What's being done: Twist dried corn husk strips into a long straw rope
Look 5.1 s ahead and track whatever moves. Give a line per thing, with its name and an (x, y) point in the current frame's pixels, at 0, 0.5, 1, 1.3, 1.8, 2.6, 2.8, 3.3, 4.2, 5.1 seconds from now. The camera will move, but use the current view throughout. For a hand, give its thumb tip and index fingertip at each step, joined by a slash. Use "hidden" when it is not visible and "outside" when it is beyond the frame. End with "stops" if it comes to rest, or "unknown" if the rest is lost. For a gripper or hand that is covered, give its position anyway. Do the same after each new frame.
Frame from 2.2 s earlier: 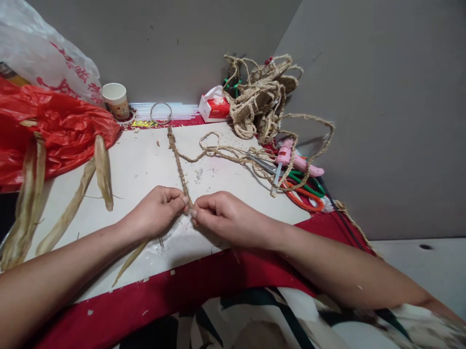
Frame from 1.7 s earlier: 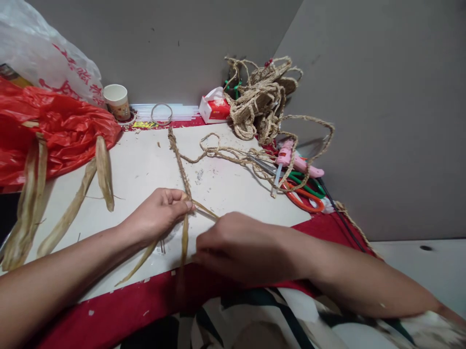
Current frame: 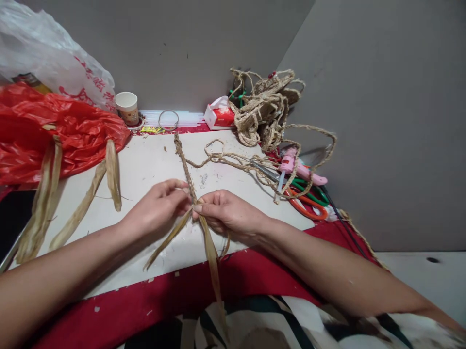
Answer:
left hand: (194, 192)/(194, 198) (199, 206)/(197, 219) (199, 204)/(196, 219) (200, 205)/(200, 219) (204, 214)/(206, 212) (200, 213)/(202, 215) (193, 214)/(189, 223) (191, 243)/(189, 229) (200, 210)/(199, 225) (207, 216)/(198, 226)
right hand: (192, 207)/(196, 218) (195, 212)/(197, 224) (203, 207)/(205, 220) (197, 217)/(202, 234) (209, 229)/(218, 242) (195, 210)/(204, 225) (196, 210)/(198, 225) (194, 216)/(209, 229) (200, 217)/(202, 232) (201, 248)/(217, 264)

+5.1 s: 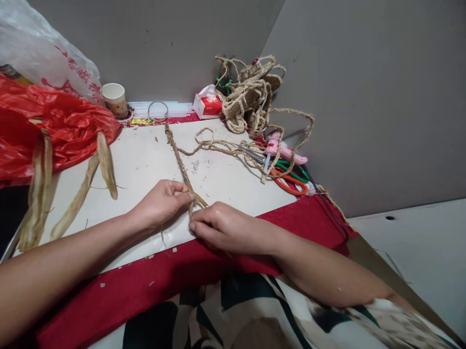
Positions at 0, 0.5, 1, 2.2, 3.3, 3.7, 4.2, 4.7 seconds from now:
wide dried corn husk strip: (79, 198) (79, 198) (79, 198) (70, 196) (140, 264) (188, 266) (169, 267) (76, 217)
left hand: (199, 196)/(192, 205) (199, 197)/(195, 205) (194, 199)/(190, 205) (100, 157)/(88, 163) (176, 195)/(165, 192) (200, 203)/(191, 209) (173, 226)/(161, 233) (85, 196)/(74, 199)
right hand: (195, 224)/(210, 235) (194, 187)/(201, 200) (185, 196)/(208, 203) (188, 194)/(207, 202) (189, 192)/(195, 208) (188, 193)/(197, 210) (191, 194)/(209, 199) (192, 194)/(213, 195)

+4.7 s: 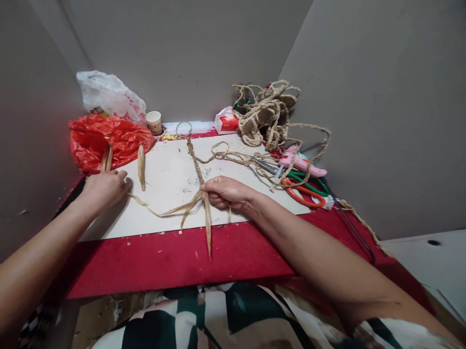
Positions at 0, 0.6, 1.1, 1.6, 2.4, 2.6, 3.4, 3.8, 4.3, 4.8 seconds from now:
wide dried corn husk strip: (124, 193) (118, 191) (113, 189) stops
left hand: (129, 183)/(123, 185) (134, 183)/(134, 178) (201, 192)/(195, 195) (198, 195)/(190, 194) (196, 194)/(192, 195) (196, 194)/(191, 195) (198, 192)/(190, 193) (197, 194)/(196, 198) (200, 193)/(198, 193) (198, 193)/(194, 194)
right hand: (199, 188)/(215, 191) (201, 186)/(217, 190) (198, 184)/(215, 191) (197, 185)/(204, 195) (197, 187)/(205, 196) (197, 186)/(201, 196) (195, 188)/(202, 198) (195, 188)/(196, 198) (198, 189)/(209, 195) (196, 189)/(211, 195)

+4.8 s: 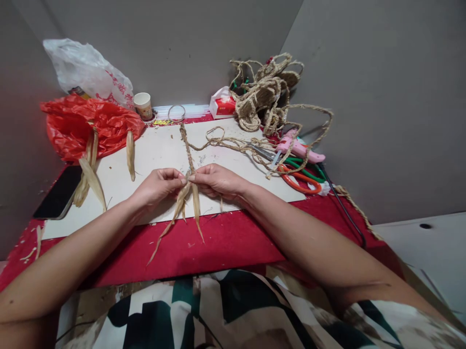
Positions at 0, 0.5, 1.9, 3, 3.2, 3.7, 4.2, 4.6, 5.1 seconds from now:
left hand: (189, 182)/(184, 183) (189, 187)/(184, 185) (138, 160)/(135, 163) (191, 173)/(184, 178) (188, 175)/(181, 180) (188, 181)/(185, 181) (190, 174)/(192, 178) (187, 175)/(189, 181) (187, 177)/(186, 178)
right hand: (187, 178)/(202, 184) (184, 182)/(199, 188) (188, 183)/(198, 190) (188, 173)/(188, 186) (188, 172)/(187, 187) (187, 172)/(201, 185) (187, 172)/(192, 188) (184, 179)/(195, 190) (185, 179)/(189, 185)

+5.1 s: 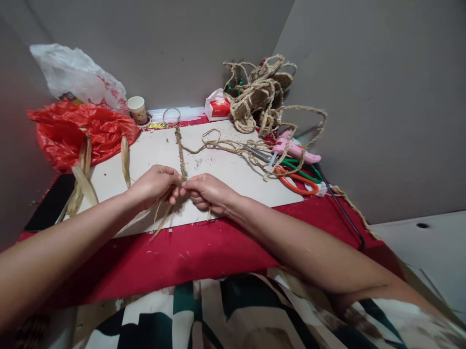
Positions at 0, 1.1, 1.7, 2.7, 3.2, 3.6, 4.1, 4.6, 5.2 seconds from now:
thin corn husk sliver: (137, 218) (169, 189) hidden hidden (130, 202) stops
left hand: (184, 184)/(183, 185) (182, 179)/(183, 174) (193, 179)/(190, 190) (194, 186)/(191, 194) (194, 187)/(183, 196) (194, 185)/(190, 193) (195, 188)/(194, 197) (187, 202)/(188, 199) (191, 182)/(188, 193)
right hand: (182, 186)/(186, 192) (189, 180)/(189, 183) (192, 184)/(194, 191) (197, 185)/(200, 196) (193, 197)/(195, 205) (194, 177)/(208, 193) (187, 185)/(201, 194) (188, 186)/(199, 194) (188, 189)/(190, 194)

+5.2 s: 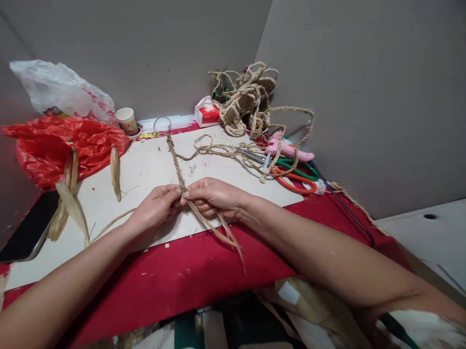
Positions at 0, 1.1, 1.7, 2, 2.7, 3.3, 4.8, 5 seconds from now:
thin corn husk sliver: (120, 217) (120, 217) (120, 217) (120, 217) (120, 215) (134, 258) (158, 247) (152, 251)
left hand: (185, 190)/(182, 202) (192, 197)/(188, 206) (193, 195)/(190, 207) (191, 202)/(186, 212) (148, 207)/(146, 206) (179, 206)/(174, 209) (185, 200)/(187, 210) (187, 201)/(183, 216)
right hand: (183, 198)/(185, 203) (192, 237)/(198, 245) (179, 194)/(193, 208) (184, 194)/(197, 206) (184, 190)/(198, 197) (184, 191)/(197, 201) (182, 194)/(196, 203) (182, 194)/(196, 204)

